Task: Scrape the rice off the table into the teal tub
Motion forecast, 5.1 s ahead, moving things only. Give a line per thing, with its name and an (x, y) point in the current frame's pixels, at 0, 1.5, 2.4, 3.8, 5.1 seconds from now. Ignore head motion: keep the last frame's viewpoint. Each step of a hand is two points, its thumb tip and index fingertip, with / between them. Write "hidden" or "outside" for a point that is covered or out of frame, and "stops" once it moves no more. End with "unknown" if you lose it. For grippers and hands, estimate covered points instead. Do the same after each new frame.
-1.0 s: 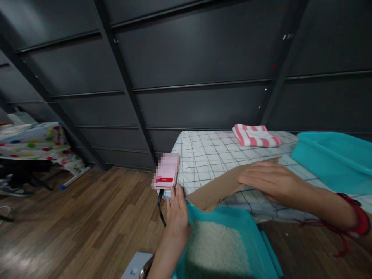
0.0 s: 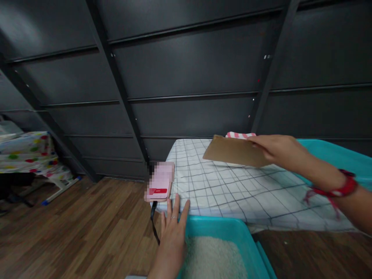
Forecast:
brown cardboard sheet: hidden (211, 141) (219, 140) (231, 150) (252, 166)
teal tub of white rice: (218, 254) (217, 247) (218, 245) (218, 248) (218, 254)

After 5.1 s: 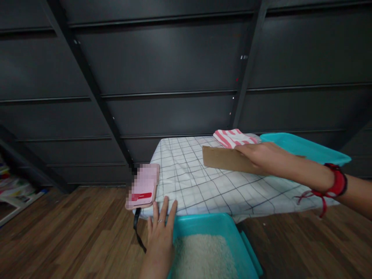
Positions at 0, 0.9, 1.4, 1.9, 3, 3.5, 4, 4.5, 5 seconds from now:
brown cardboard sheet: (234, 160) (223, 189) (240, 152) (229, 165) hidden (226, 171) (224, 173) (231, 126) (197, 128)
teal tub of white rice: (206, 250) (207, 255) (206, 244) (206, 237) (206, 235) (207, 248) (209, 251) (208, 240) (206, 230)
left hand: (157, 237)/(175, 202) (155, 238)/(174, 203) (154, 236)/(174, 202) (157, 229)/(176, 204) (159, 228)/(177, 204) (155, 242)/(176, 202) (155, 242)/(175, 201) (157, 237)/(176, 201) (159, 224)/(176, 202)
right hand: (247, 157)/(235, 153) (250, 192)/(234, 195) (256, 150)/(241, 146) (225, 151)/(224, 149) unknown

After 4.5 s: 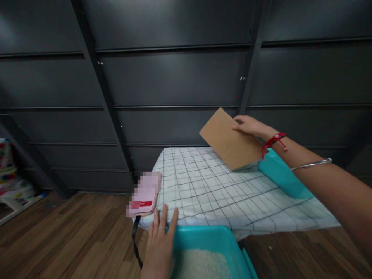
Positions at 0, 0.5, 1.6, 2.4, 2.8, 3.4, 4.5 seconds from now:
brown cardboard sheet: (231, 139) (199, 139) (196, 159) (195, 168) (206, 166) (216, 180) (227, 217)
teal tub of white rice: (206, 256) (205, 245) (205, 266) (205, 272) (207, 273) outside outside
left hand: (154, 248)/(175, 211) (157, 235)/(176, 212) (154, 250)/(175, 212) (154, 248)/(176, 210) (156, 246)/(175, 210) stops
right hand: (232, 129)/(229, 127) (201, 141)/(201, 137) (199, 151)/(197, 152) (192, 157)/(192, 159) (210, 161)/(207, 162) (229, 176)/(222, 175) (255, 201)/(247, 219)

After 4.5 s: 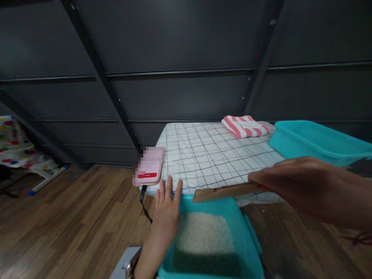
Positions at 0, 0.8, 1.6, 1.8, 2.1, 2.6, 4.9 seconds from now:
brown cardboard sheet: (235, 191) (235, 154) (242, 149) stops
teal tub of white rice: (206, 239) (207, 237) (208, 239) (205, 237) (209, 226) (205, 151) (295, 87)
left hand: (162, 209)/(180, 182) (160, 211)/(178, 183) (158, 216)/(178, 188) (156, 213)/(176, 185) (157, 190)/(179, 167) (182, 127)/(194, 117) (277, 72)/(280, 67)
right hand: (270, 175)/(257, 192) (228, 142)/(223, 139) (220, 195)/(216, 196) (220, 195)/(217, 197) (224, 184)/(222, 186) (236, 131)/(225, 134) (327, 75)/(318, 78)

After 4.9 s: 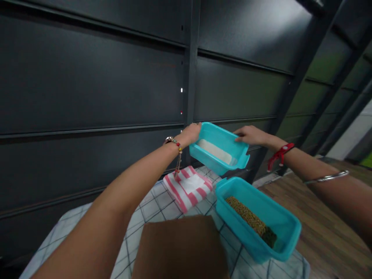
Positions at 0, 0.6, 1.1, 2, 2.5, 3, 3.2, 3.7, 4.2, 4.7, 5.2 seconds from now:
brown cardboard sheet: (180, 250) (180, 250) (180, 250) (180, 250) (180, 250) (180, 250) (180, 250) (180, 250) (180, 250) (180, 250) (184, 276)
teal tub of white rice: (218, 150) (214, 162) (212, 171) stops
teal tub of yellow grains: (257, 219) (257, 219) (257, 219) (255, 223) (260, 223) (264, 224) (268, 224) stops
white tissue: (192, 184) (192, 184) (192, 184) (192, 184) (192, 184) (192, 184) (192, 184) (192, 184) (180, 187) (184, 187) (184, 187)
right hand: (236, 141)/(230, 140) (225, 159)/(225, 155) (224, 167)/(223, 163) (244, 191)/(233, 189) unknown

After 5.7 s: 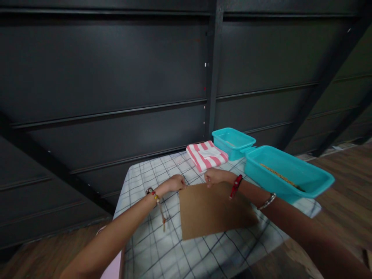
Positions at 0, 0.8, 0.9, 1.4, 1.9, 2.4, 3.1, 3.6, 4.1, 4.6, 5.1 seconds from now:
brown cardboard sheet: (215, 209) (213, 209) (213, 206) (226, 194) (231, 193) (239, 197) (240, 200) stops
white tissue: (210, 153) (210, 153) (210, 153) (210, 153) (210, 153) (210, 153) (210, 153) (210, 153) (205, 156) (161, 167) (176, 165)
left hand: (189, 189)/(188, 184) (195, 184)/(194, 180) (196, 179)/(193, 178) (203, 165)/(197, 168) (209, 166)/(207, 165) (222, 186)/(221, 174) (236, 155)/(241, 146) (227, 158)/(228, 145) (169, 176)/(165, 168) (148, 181)/(146, 175) (149, 181)/(147, 174)
right hand: (204, 185)/(204, 182) (207, 190)/(208, 184) (208, 185)/(211, 182) (231, 172)/(225, 167) (232, 189)/(231, 174) (239, 203)/(233, 188) (285, 188)/(276, 177) (272, 178)/(263, 166) (197, 159)/(196, 153) (161, 169)/(160, 164) (171, 158)/(164, 159)

